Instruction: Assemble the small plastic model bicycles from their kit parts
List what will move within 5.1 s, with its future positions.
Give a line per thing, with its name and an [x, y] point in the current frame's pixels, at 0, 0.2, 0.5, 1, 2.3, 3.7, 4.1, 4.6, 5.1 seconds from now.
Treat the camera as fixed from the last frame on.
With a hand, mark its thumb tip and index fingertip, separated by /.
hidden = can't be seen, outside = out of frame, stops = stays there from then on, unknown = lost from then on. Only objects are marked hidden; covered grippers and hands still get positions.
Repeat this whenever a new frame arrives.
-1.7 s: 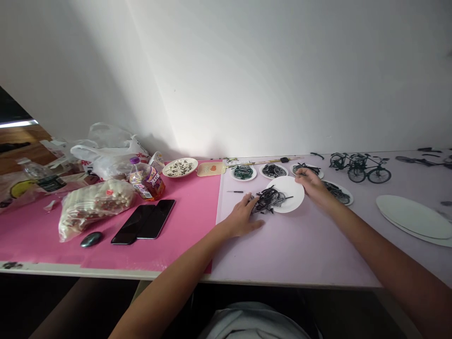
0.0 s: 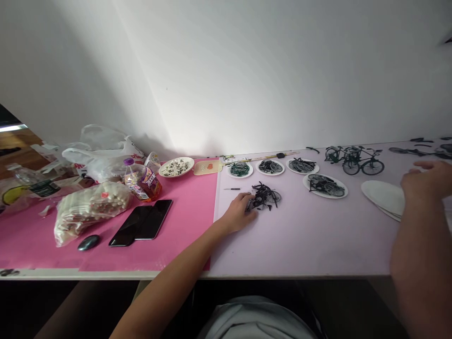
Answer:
bunch of black model bicycle parts: [265, 197] [265, 197] [265, 197] [262, 196] [255, 194] [258, 193] [257, 193] stops
left hand: [256, 213]/[257, 197] [256, 213]/[256, 197] [256, 215]/[257, 196] [260, 214]/[259, 191] [255, 207]/[254, 185] [246, 195]/[249, 186] [245, 193]/[249, 189] [247, 203]/[250, 188] [251, 202]/[250, 190]

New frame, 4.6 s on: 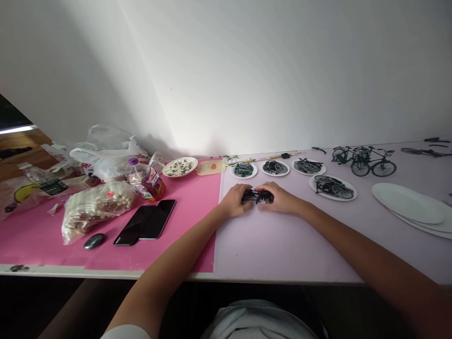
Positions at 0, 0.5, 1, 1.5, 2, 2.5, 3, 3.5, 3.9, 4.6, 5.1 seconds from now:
left hand: [251, 204]/[254, 189] [254, 202]/[254, 190] [250, 192]/[251, 196] [246, 186]/[247, 192] [235, 185]/[235, 177] [247, 194]/[246, 187] [255, 210]/[253, 189] [250, 196]/[249, 183] [243, 190]/[243, 190] [243, 207]/[241, 194] [243, 207]/[239, 191]
right hand: [259, 206]/[255, 190] [261, 192]/[255, 189] [258, 201]/[256, 188] [260, 191]/[257, 187] [258, 199]/[255, 189] [263, 187]/[258, 182] [259, 205]/[255, 186] [261, 189]/[257, 188] [264, 184]/[260, 180] [261, 193]/[258, 190] [259, 196]/[255, 189]

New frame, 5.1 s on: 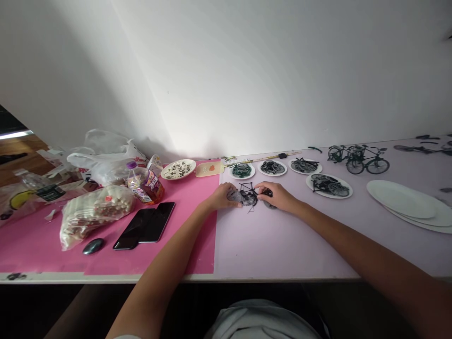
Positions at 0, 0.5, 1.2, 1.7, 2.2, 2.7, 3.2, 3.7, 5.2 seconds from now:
left hand: [242, 207]/[237, 192] [243, 204]/[237, 193] [242, 204]/[237, 193] [243, 204]/[237, 194] [243, 204]/[237, 194] [243, 203]/[237, 194] [243, 204]/[237, 194] [243, 203]/[237, 194] [251, 193]/[248, 195]
right hand: [258, 196]/[254, 189] [259, 188]/[258, 187] [264, 183]/[265, 183] [264, 189]/[263, 187] [271, 188]/[265, 190] [263, 188]/[266, 195] [262, 191]/[262, 196] [263, 190]/[264, 197] [256, 191]/[253, 188]

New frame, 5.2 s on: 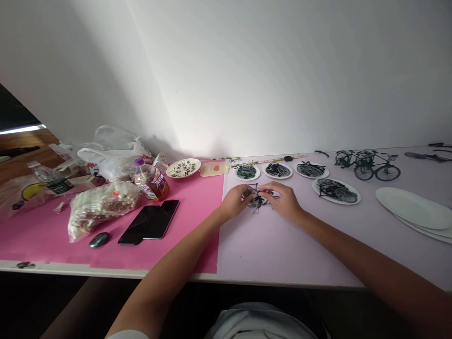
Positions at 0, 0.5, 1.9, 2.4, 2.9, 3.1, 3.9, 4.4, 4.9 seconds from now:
left hand: [256, 194]/[252, 197] [255, 199]/[255, 198] [256, 198]/[259, 193] [253, 198]/[260, 191] [253, 198]/[260, 195] [256, 199]/[260, 196] [258, 202]/[259, 194] [257, 203]/[257, 196] [256, 201]/[259, 192]
right hand: [260, 193]/[258, 190] [259, 195]/[255, 194] [262, 194]/[260, 185] [263, 194]/[259, 187] [262, 194]/[263, 180] [262, 195]/[263, 180] [262, 196]/[260, 186] [260, 197]/[259, 189] [258, 198]/[259, 190]

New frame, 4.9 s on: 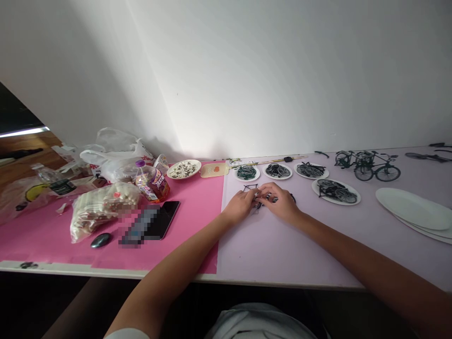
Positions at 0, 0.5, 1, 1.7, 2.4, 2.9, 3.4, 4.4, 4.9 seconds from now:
left hand: [256, 202]/[260, 193] [258, 203]/[259, 195] [256, 205]/[258, 197] [254, 200]/[253, 200] [252, 195]/[252, 194] [253, 197]/[252, 195] [252, 195]/[249, 184] [252, 193]/[249, 188] [253, 195]/[257, 192]
right hand: [258, 198]/[259, 191] [261, 196]/[260, 193] [258, 199]/[257, 196] [267, 189]/[264, 188] [263, 199]/[258, 201] [265, 197]/[265, 198] [271, 196]/[258, 190] [261, 194]/[258, 194] [258, 196]/[257, 196]

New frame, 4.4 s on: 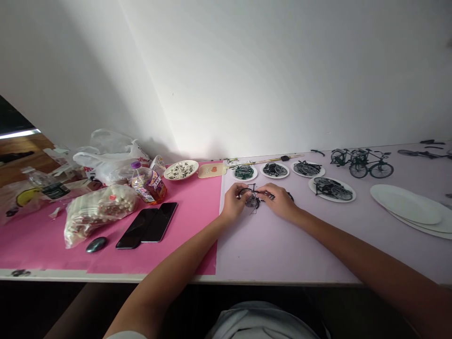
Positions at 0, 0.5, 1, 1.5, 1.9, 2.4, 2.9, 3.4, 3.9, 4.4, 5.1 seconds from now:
left hand: [250, 192]/[247, 188] [251, 195]/[255, 191] [250, 195]/[253, 193] [244, 190]/[246, 188] [253, 198]/[249, 191] [252, 196]/[248, 191] [251, 198]/[247, 190] [242, 187]/[241, 188] [243, 190]/[241, 182] [248, 189]/[243, 188] [255, 198]/[251, 188]
right hand: [258, 193]/[256, 193] [256, 196]/[255, 195] [254, 199]/[253, 198] [262, 196]/[254, 199] [259, 199]/[253, 201] [259, 199]/[259, 202] [262, 195]/[255, 194] [263, 190]/[256, 191] [259, 191]/[255, 192] [256, 195]/[256, 196] [257, 194]/[257, 197]

